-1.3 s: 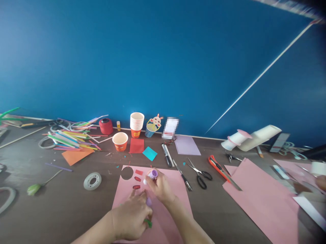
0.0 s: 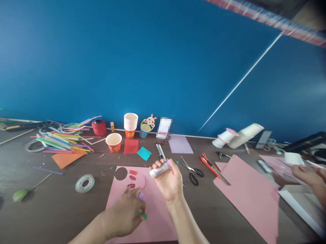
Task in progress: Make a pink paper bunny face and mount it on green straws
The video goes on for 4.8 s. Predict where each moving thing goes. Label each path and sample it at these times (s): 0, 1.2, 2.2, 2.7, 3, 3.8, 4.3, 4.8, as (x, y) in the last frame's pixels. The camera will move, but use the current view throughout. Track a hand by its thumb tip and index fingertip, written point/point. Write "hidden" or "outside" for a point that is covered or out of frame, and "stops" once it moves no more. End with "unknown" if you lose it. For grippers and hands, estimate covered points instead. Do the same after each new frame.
white and purple glue stick: (160, 169) (151, 175) (138, 189) (140, 193) (138, 188) (140, 187) (147, 178) (144, 179)
purple glue stick cap: (142, 197) (111, 172) (125, 178) (128, 179) (127, 176) (130, 184) (132, 188) (133, 188)
bunch of green straws: (142, 216) (117, 182) (108, 191) stops
left hand: (141, 218)/(145, 215) (120, 182)/(123, 168) (140, 192)/(141, 185) (142, 195)/(142, 187) (139, 193)/(141, 187) (137, 188)/(142, 182) (128, 197)/(139, 190) (131, 197)/(138, 192)
right hand: (170, 159)/(165, 164) (160, 169)/(153, 173) (150, 183)/(142, 192) (152, 185)/(142, 203) (153, 185)/(145, 203) (144, 197)/(144, 180) (147, 180)/(147, 182) (144, 181)/(143, 181)

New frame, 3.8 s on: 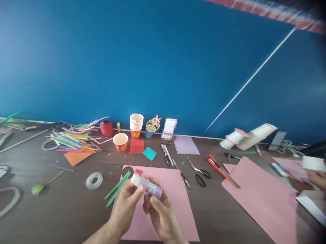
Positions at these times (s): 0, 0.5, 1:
white and purple glue stick: (147, 186) (154, 178) (150, 178)
left hand: (144, 186)/(149, 181) (135, 196)/(145, 189) (137, 196)/(145, 191)
right hand: (151, 195)/(151, 179) (153, 179)/(153, 181) (150, 180)/(149, 180)

